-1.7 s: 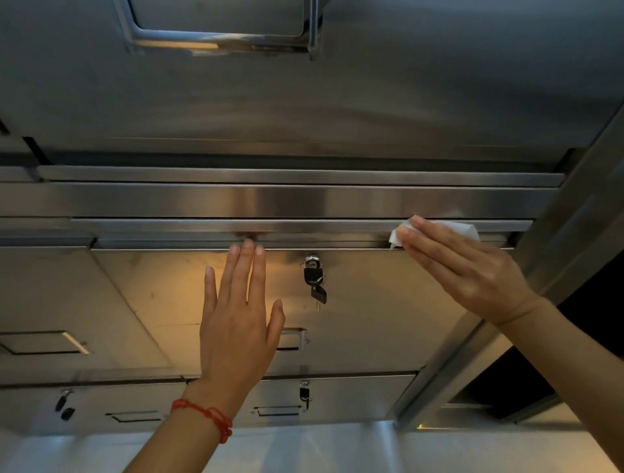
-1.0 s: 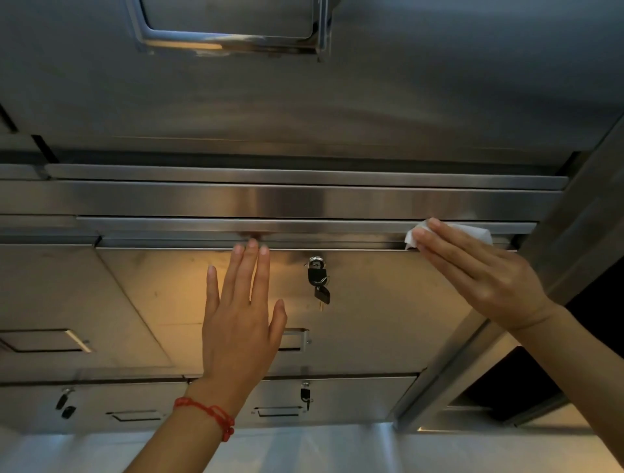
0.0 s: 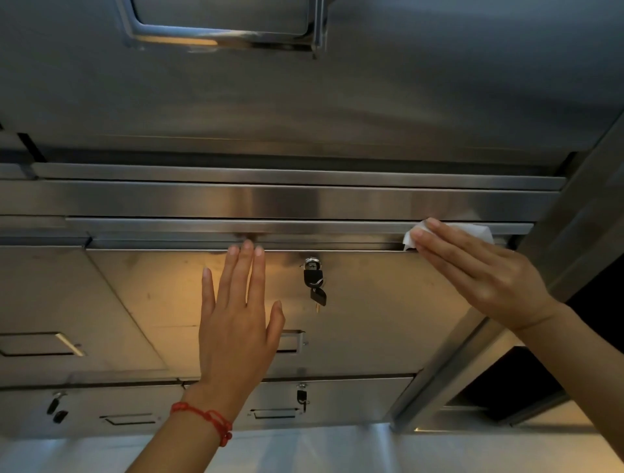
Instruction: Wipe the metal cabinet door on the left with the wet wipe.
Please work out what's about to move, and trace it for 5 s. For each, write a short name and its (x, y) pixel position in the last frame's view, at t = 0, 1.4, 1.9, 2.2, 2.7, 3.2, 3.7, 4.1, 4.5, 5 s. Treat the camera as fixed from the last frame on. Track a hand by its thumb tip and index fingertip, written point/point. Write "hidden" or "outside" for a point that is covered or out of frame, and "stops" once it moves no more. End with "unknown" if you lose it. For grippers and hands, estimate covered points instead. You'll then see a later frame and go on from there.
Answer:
white wet wipe: (448, 235) (411, 236) (446, 240) (465, 235) (463, 232) (463, 233) (467, 232) (469, 233) (473, 234) (494, 234)
left hand: (275, 295)/(254, 250) (280, 301)/(263, 251) (350, 316)/(335, 266) (383, 315)/(368, 263) (385, 307)/(370, 257) (386, 307)/(371, 258) (385, 305)/(372, 255) (385, 305)/(367, 254) stops
right hand: (443, 250)/(422, 235) (402, 255)/(383, 240) (436, 257)/(419, 243) (454, 252)/(438, 239) (454, 245)/(435, 234) (449, 246)/(431, 234) (453, 248)/(433, 235) (456, 246)/(437, 236) (458, 247)/(441, 239) (481, 244)/(463, 237)

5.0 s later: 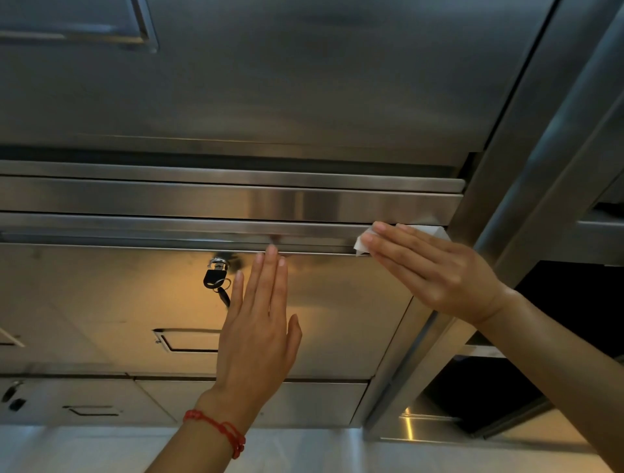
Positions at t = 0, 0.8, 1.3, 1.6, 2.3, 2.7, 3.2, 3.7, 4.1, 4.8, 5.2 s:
white wet wipe: (402, 238) (430, 240) (441, 239) (422, 238) (354, 234) (294, 231) (236, 230) (190, 228) (167, 227) (85, 223) (54, 222)
left hand: (292, 309)/(277, 259) (295, 309)/(280, 259) (297, 308)/(280, 258) (299, 309)/(281, 260) (268, 303)/(255, 250) (222, 299)/(203, 248) (170, 300)/(156, 253) (120, 300)/(105, 250) (106, 299)/(95, 250) (49, 297)/(34, 247) (25, 299)/(8, 250)
right hand: (391, 248)/(370, 240) (419, 251)/(397, 240) (433, 253)/(410, 241) (409, 251)/(387, 239) (341, 247)/(320, 238) (282, 243)/(260, 233) (221, 241)/(204, 235) (176, 243)/(154, 231) (155, 240)/(133, 231) (72, 239)/(47, 226) (34, 239)/(21, 228)

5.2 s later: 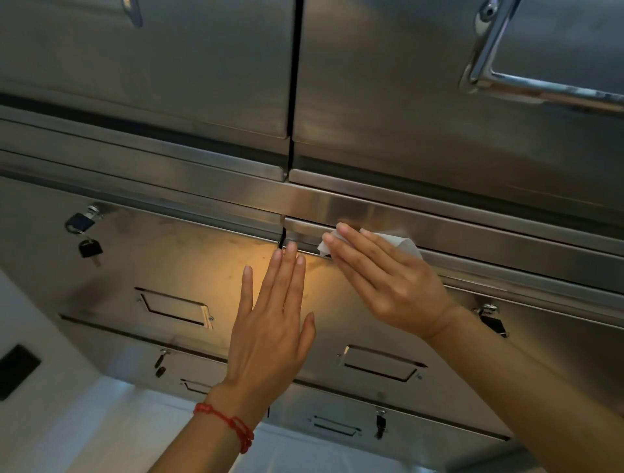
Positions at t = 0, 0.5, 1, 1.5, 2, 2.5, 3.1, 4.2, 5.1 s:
white wet wipe: (370, 245) (361, 248) (346, 284) (305, 302) (179, 266) (65, 222) (53, 189) outside outside
left hand: (309, 307)/(296, 256) (287, 318)/(270, 261) (271, 340)/(248, 274) (236, 338)/(212, 271) (121, 298)/(124, 237) (27, 262)/(45, 210) (19, 225)/(24, 179) outside outside
right hand: (349, 257)/(330, 243) (352, 252)/(329, 242) (338, 288)/(315, 268) (304, 303)/(280, 274) (178, 265)/(162, 242) (70, 218)/(57, 200) (56, 194)/(39, 173) outside outside

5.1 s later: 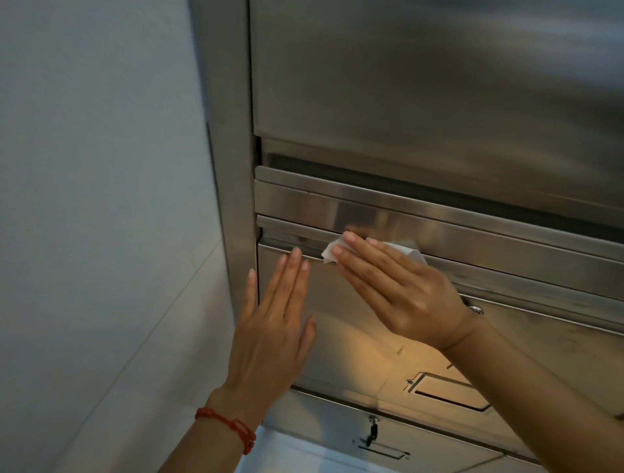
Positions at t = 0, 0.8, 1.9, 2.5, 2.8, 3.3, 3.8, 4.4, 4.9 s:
white wet wipe: (372, 254) (361, 249) (308, 232) (298, 226) (303, 227) (302, 229) (306, 230) (328, 238) (352, 245)
left hand: (310, 311)/(298, 262) (304, 308)/(294, 258) (301, 304)/(290, 257) (299, 306)/(288, 259) (295, 306)/(281, 258) (292, 313)/(277, 266) (292, 317)/(278, 269) (311, 317)/(305, 268) (325, 318)/(316, 268)
right hand: (360, 266)/(342, 249) (348, 262)/(329, 249) (303, 243)/(287, 226) (294, 236)/(282, 219) (299, 237)/(285, 219) (304, 236)/(288, 221) (308, 238)/(291, 221) (332, 244)/(313, 228) (357, 253)/(336, 235)

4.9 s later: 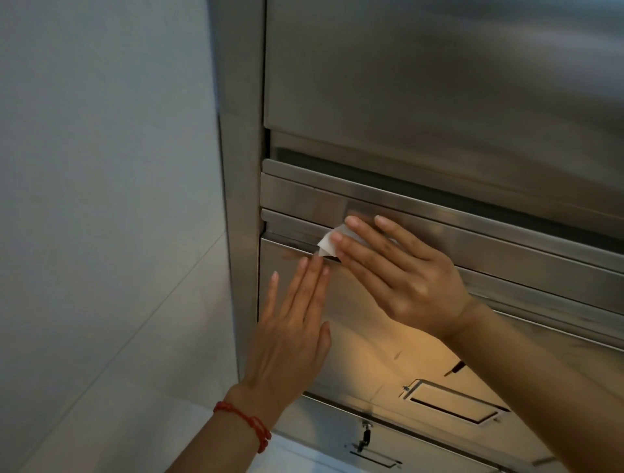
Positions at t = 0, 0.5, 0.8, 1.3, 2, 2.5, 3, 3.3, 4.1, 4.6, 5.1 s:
white wet wipe: (356, 244) (381, 251) (392, 254) (399, 256) (414, 261) (407, 258) (413, 261) (408, 260) (412, 271) (411, 272) (442, 275)
left hand: (324, 317)/(318, 266) (343, 324)/(339, 270) (351, 326)/(349, 271) (354, 326)/(351, 272) (352, 326)/(351, 272) (352, 327)/(353, 271) (349, 327)/(351, 273) (350, 328)/(352, 274) (349, 328)/(352, 272) (349, 326)/(352, 272) (365, 333)/(366, 276)
right hand: (360, 252)/(340, 234) (387, 259)/(366, 240) (398, 262)/(377, 243) (404, 264)/(384, 245) (415, 269)/(395, 250) (406, 263)/(387, 243) (415, 268)/(392, 250) (413, 267)/(390, 248) (410, 273)/(390, 255) (417, 273)/(393, 255) (454, 274)/(429, 256)

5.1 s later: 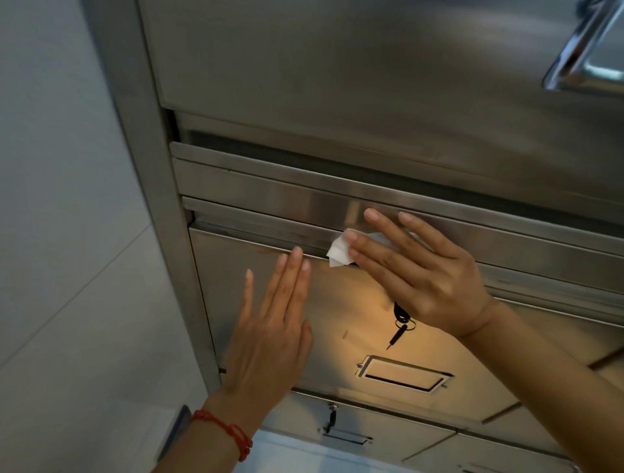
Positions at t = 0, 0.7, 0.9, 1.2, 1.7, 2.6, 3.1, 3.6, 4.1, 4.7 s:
white wet wipe: (365, 250) (413, 260) (424, 263) (444, 268) (478, 279) (499, 298) (491, 294) (507, 298) (520, 302) (531, 296)
left hand: (303, 315)/(299, 258) (334, 319)/(338, 263) (345, 319)/(349, 264) (360, 322)/(364, 265) (380, 326)/(395, 278) (431, 335)/(440, 282) (431, 333)/(439, 282) (438, 334)/(443, 281) (453, 337)/(451, 285) (456, 338)/(453, 286)
right hand: (376, 248)/(352, 232) (417, 259)/(394, 241) (426, 261)/(405, 244) (447, 264)/(422, 250) (478, 277)/(455, 259) (502, 296)/(506, 279) (490, 294)/(493, 274) (503, 297)/(512, 279) (518, 299)/(526, 280) (541, 303)/(529, 280)

